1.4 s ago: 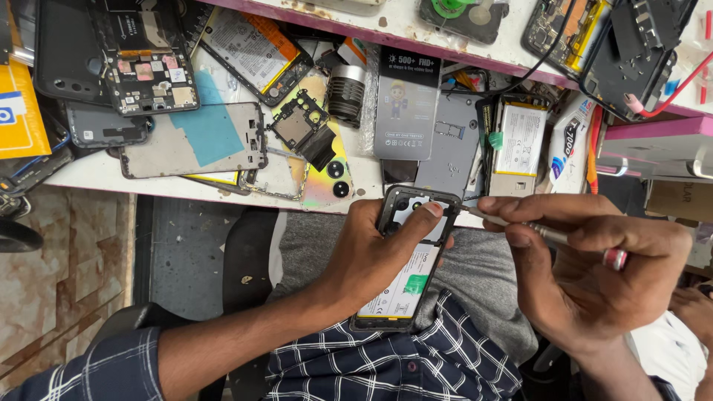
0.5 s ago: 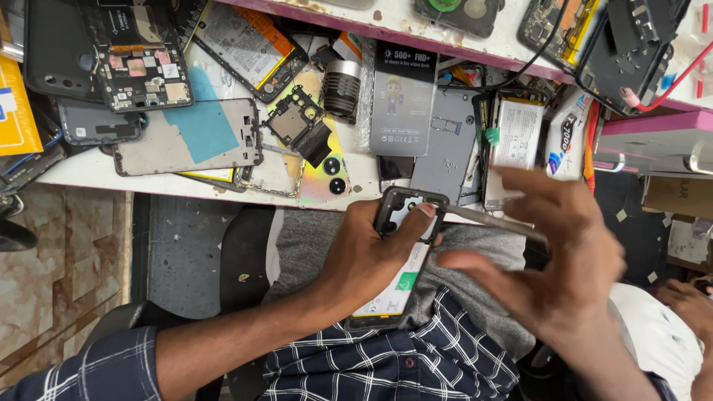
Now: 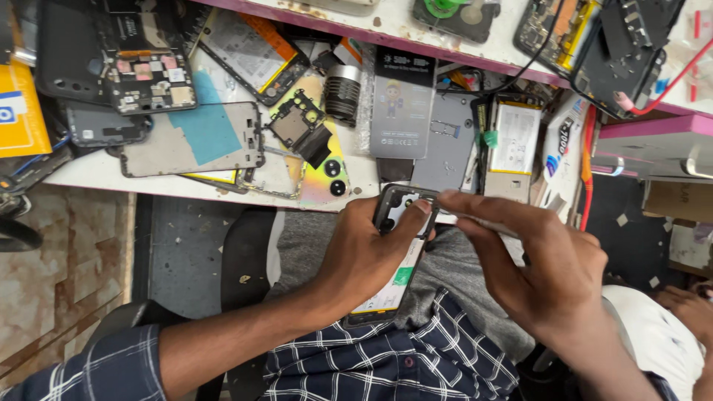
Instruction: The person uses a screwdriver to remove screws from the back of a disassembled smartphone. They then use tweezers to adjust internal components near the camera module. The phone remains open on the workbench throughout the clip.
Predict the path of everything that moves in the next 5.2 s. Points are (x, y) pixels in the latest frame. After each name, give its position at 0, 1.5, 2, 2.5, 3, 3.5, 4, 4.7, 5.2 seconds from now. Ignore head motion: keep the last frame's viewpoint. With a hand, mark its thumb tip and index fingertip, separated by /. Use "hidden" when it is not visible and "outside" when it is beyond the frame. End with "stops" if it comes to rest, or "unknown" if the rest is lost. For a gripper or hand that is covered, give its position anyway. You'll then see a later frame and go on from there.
silver screwdriver with red cap: (501, 228) (560, 162) (525, 177) (495, 191) (477, 225) (505, 222) (513, 251) (531, 235) (512, 239)
left hand: (424, 207)/(429, 234) (427, 211)/(431, 229) (416, 190)/(431, 230) (410, 179)/(434, 221) (411, 188)/(436, 228) (445, 222)/(444, 230) (443, 223)/(443, 225) (439, 218)/(439, 222) (442, 221)/(441, 233)
right hand: (469, 234)/(496, 215) (538, 163)/(528, 155) (460, 181)/(465, 173) (475, 181)/(474, 179) (460, 222)/(459, 206) (456, 216)/(462, 205) (486, 196)/(475, 198) (513, 231)/(577, 232) (480, 233)/(546, 236)

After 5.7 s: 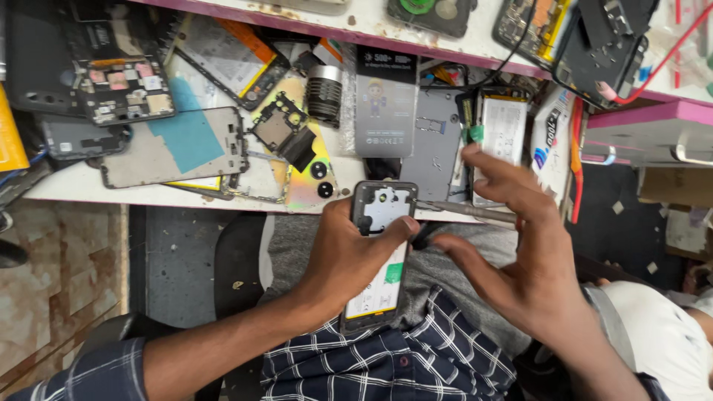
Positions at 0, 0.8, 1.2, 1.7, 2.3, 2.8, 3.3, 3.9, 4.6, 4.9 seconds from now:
silver screwdriver with red cap: (481, 213) (489, 216) (489, 211) (557, 178) (497, 173) (464, 170) (475, 178) (489, 188) (441, 223) (433, 229)
left hand: (415, 224)/(408, 228) (411, 224)/(408, 223) (421, 230)/(415, 227) (421, 235)/(415, 233) (416, 229)/(415, 232) (416, 229)/(416, 231) (416, 229)/(415, 232) (415, 223)/(414, 225) (401, 213)/(404, 221) (398, 212)/(401, 223)
right hand: (464, 223)/(503, 196) (456, 222)/(497, 197) (451, 220)/(517, 198) (560, 150)/(573, 132) (445, 172)/(450, 168) (455, 173)/(456, 158) (441, 172)/(449, 168) (456, 163)/(449, 170) (431, 220)/(429, 205) (428, 229)/(423, 209)

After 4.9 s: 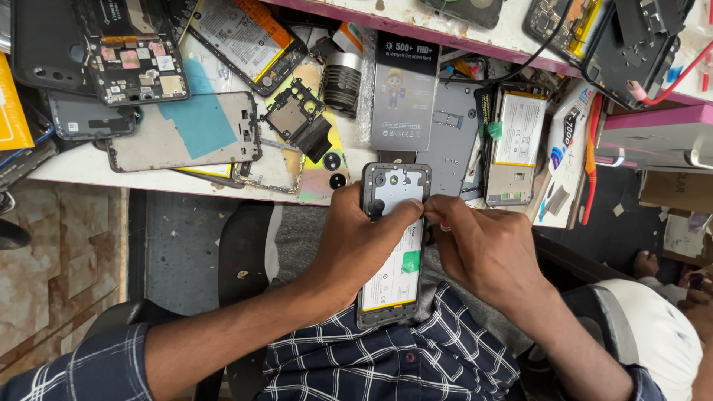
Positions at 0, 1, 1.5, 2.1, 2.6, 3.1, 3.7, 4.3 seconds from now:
opened black smartphone with white battery: (392, 244) (406, 244) (427, 228) (454, 247) (452, 242) (448, 240) (439, 237) (434, 237)
silver screwdriver with red cap: (447, 227) (498, 254) (629, 192) (616, 257) (618, 258) (598, 263) (587, 249) (569, 252)
left hand: (414, 208)/(416, 220) (443, 220)/(441, 209) (472, 197)/(452, 170) (501, 219)/(483, 191) (495, 215)/(494, 193) (491, 215)/(496, 197) (480, 210)/(486, 196) (475, 208)/(484, 201)
right hand: (442, 227)/(438, 206) (462, 208)/(456, 215) (622, 201)/(659, 147) (586, 240)/(594, 232) (597, 237)/(672, 234) (554, 252)/(646, 247) (544, 238)/(622, 225) (514, 257)/(588, 238)

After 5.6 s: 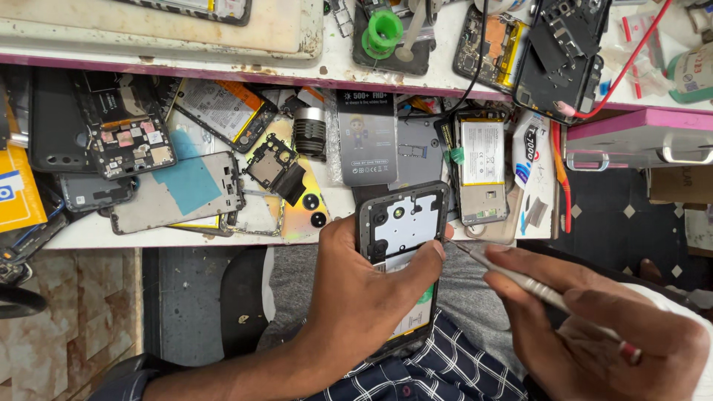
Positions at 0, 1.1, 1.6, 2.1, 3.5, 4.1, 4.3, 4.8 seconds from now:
opened black smartphone with white battery: (400, 275) (401, 274) (409, 275) (421, 269) (404, 300) (405, 293) (402, 286) (402, 285)
silver screwdriver with red cap: (546, 294) (589, 273) (482, 311) (488, 299) hidden hidden (476, 192) (457, 215)
left hand: (437, 250)/(441, 242) (432, 248)/(436, 229) (445, 244)/(448, 231) (381, 180)/(440, 208) (371, 229)/(438, 262) (371, 220)/(436, 253) (370, 216)/(431, 244) (366, 213)/(431, 238)
right hand: (518, 280)/(555, 288) (561, 247)/(567, 257) (443, 334)/(454, 293) (445, 312)/(459, 289) (451, 201)/(447, 187) (451, 199)/(447, 187) (453, 198)/(450, 201) (451, 219)/(439, 211)

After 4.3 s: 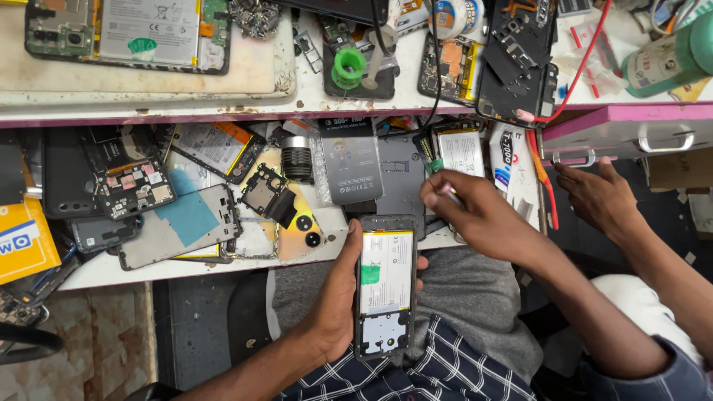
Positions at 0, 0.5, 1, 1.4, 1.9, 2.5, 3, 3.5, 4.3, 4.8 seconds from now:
silver screwdriver with red cap: (449, 193) (432, 215) (422, 222) (452, 209) (455, 204) (454, 209) (472, 210) (467, 227) (444, 226) (443, 224)
left hand: (348, 223)/(411, 245) (344, 221)/(409, 239) (338, 222)/(407, 239) (346, 226)/(411, 240) (349, 226)/(410, 241) (393, 236)/(406, 241) (416, 240)/(420, 239) (402, 232)/(414, 234) (407, 235)/(419, 249) (409, 237)/(414, 249)
right hand: (428, 200)/(426, 203) (426, 219)/(414, 213) (417, 218)/(408, 209) (418, 221)/(413, 208) (416, 219)/(413, 208) (416, 220)/(414, 217) (431, 225)/(425, 218) (425, 235)/(421, 220) (419, 223)/(426, 213) (421, 225)/(422, 213)

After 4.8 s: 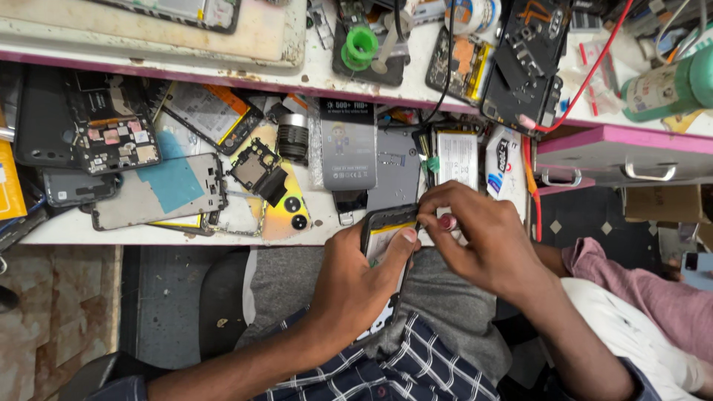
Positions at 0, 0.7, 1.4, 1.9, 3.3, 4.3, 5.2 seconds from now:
silver screwdriver with red cap: (448, 224) (474, 220) (504, 205) (502, 231) (471, 222) (493, 226) (505, 221)
left hand: (412, 235)/(415, 247) (422, 237)/(422, 237) (419, 234)/(412, 237) (418, 233)/(414, 236) (408, 226)/(411, 242) (410, 233)/(413, 208) (412, 234)/(414, 206)
right hand: (425, 223)/(428, 211) (431, 229)/(425, 220) (515, 187)/(512, 173) (478, 232)/(541, 219) (439, 249)/(478, 210) (458, 235)/(527, 222) (476, 220)/(531, 208)

